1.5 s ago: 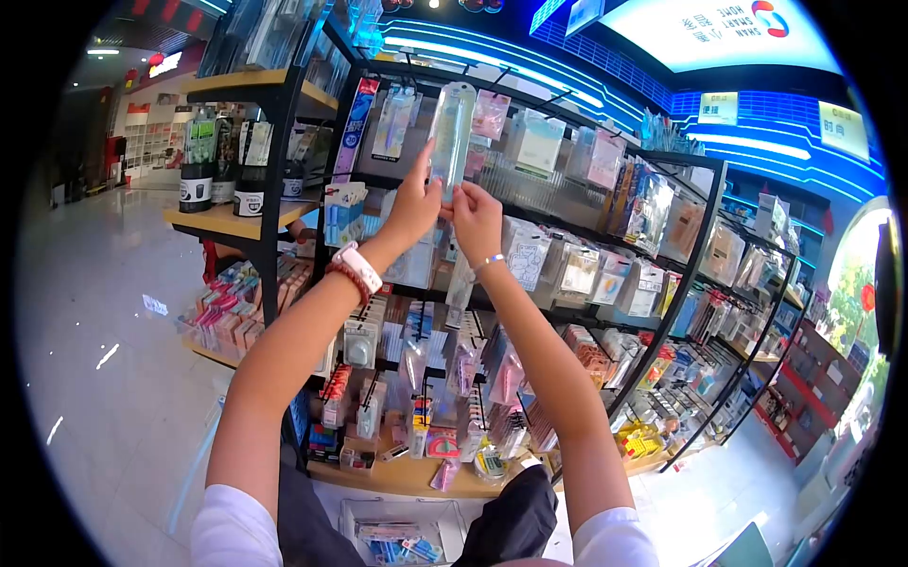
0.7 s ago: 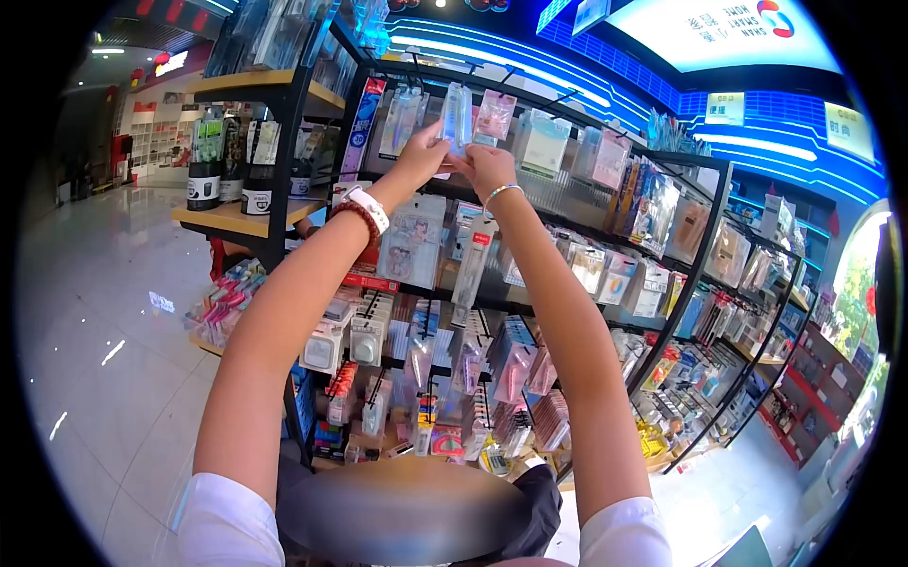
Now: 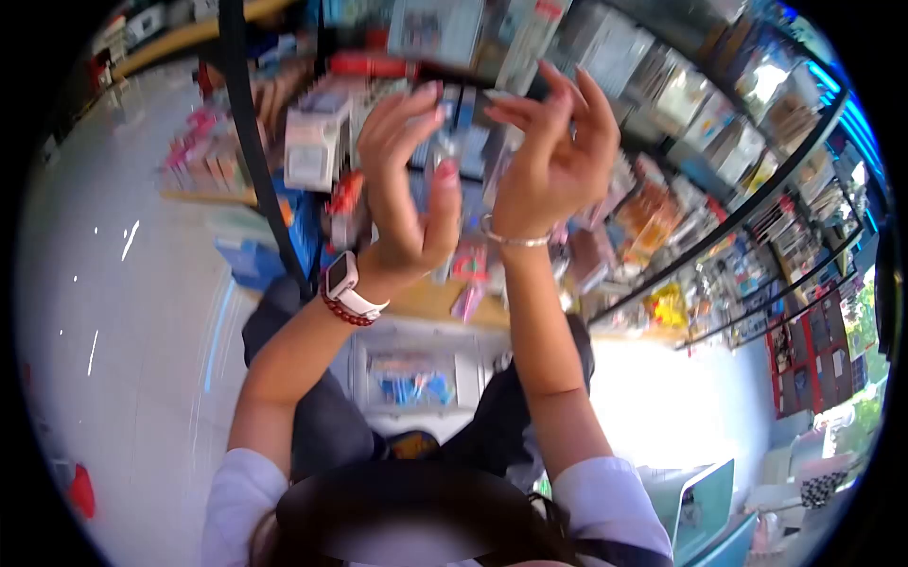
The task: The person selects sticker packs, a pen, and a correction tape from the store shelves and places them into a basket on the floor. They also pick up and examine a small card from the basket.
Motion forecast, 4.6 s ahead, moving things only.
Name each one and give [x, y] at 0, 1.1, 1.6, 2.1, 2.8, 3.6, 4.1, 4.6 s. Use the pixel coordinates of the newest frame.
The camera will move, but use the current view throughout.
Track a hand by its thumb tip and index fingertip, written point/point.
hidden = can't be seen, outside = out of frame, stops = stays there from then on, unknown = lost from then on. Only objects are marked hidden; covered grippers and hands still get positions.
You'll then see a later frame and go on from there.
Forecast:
long pink-yellow pen pack: hidden [402, 365] [402, 365] [402, 365] [409, 351] outside outside hidden
left hand: [448, 161]/[436, 125] [394, 410]/[391, 412] [393, 409]/[388, 410] [399, 399]/[394, 401] [422, 363]/[427, 367] [455, 24]/[459, 7] outside outside
right hand: [549, 106]/[573, 80] [412, 394]/[420, 395] [425, 373]/[425, 374] [434, 372]/[434, 374] [434, 372]/[432, 373] [480, 52]/[470, 55] outside outside

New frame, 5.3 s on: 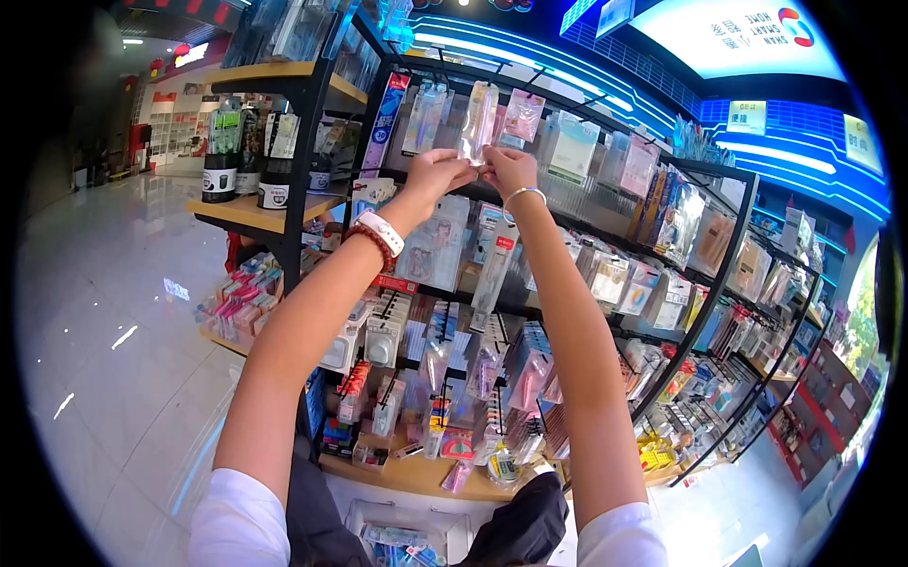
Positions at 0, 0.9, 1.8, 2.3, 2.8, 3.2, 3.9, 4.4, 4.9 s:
white cartoon sticker pack: hidden hidden [402, 532] [405, 543] [390, 537] [405, 531] [404, 528] [411, 523] [416, 511]
left hand: [468, 157]/[466, 152] [420, 520]/[418, 517] [395, 543]/[393, 541] [398, 543]/[397, 545] [385, 539]/[384, 543] [397, 528]/[397, 527] [394, 521]/[396, 522] [413, 526]/[413, 525] [405, 497]/[405, 499]
right hand: [488, 141]/[483, 150] [435, 512]/[434, 509] [411, 535]/[410, 534] [416, 546]/[418, 550] [412, 554]/[413, 558] [413, 533]/[414, 534] [417, 533]/[411, 534] [429, 534]/[419, 534] [421, 511]/[416, 511]

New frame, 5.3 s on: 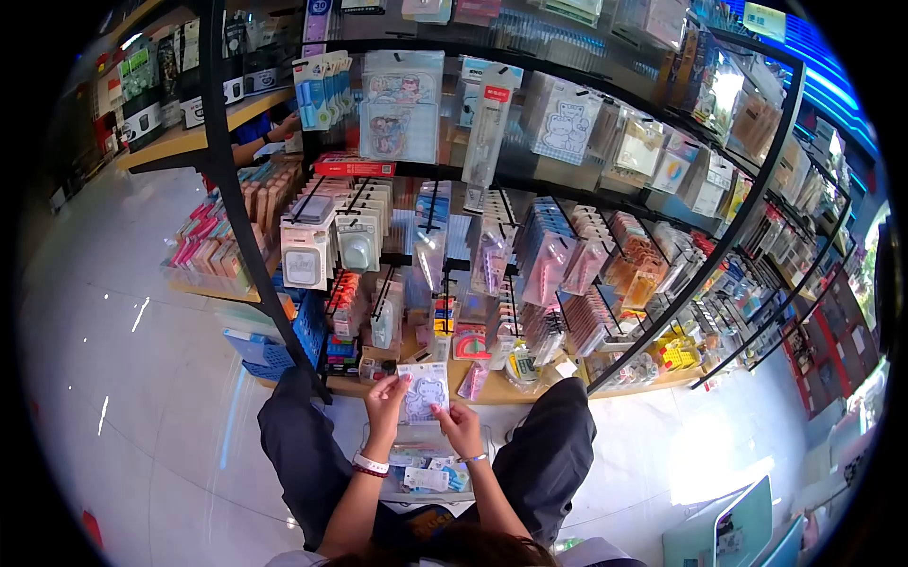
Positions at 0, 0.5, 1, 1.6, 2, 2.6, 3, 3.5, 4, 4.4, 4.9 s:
white cartoon sticker pack: [423, 393] [568, 172] [586, 126] [589, 118] [592, 120] [591, 111] [593, 109] [575, 121] [569, 117] [559, 133] hidden
left hand: [406, 371]/[406, 366] [551, 214]/[535, 150] [564, 180]/[571, 134] [580, 188]/[585, 139] [582, 183]/[578, 127] [589, 163]/[586, 114] [583, 132]/[586, 113] [550, 132]/[560, 113] [561, 143]/[553, 127] [541, 249]/[544, 215] [415, 479]/[410, 471]
right hand: [440, 400]/[440, 406] [587, 191]/[571, 192] [600, 144]/[586, 151] [613, 139]/[600, 139] [614, 141]/[603, 142] [612, 125]/[600, 134] [614, 112]/[608, 103] [594, 125]/[591, 96] [580, 121]/[594, 95] [581, 150]/[603, 116] [469, 413]/[472, 404]

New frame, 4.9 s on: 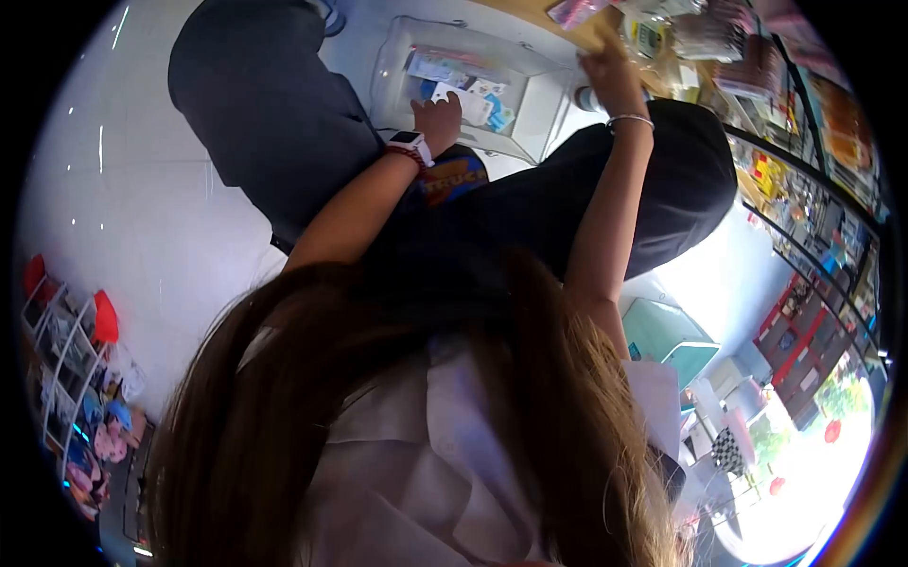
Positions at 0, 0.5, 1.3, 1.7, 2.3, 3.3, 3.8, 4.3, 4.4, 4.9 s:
blue correction tape pack: [461, 103] [454, 101] [447, 105] [447, 108] [464, 81] hidden hidden hidden hidden hidden
left hand: [453, 112]/[449, 99] [443, 127]/[442, 128] [448, 121]/[443, 118] [451, 95]/[454, 100] [446, 81]/[446, 86] unknown
right hand: [591, 58]/[599, 48] [471, 109]/[474, 109] [475, 106]/[473, 102] [458, 117]/[455, 110] [442, 108]/[442, 103] unknown

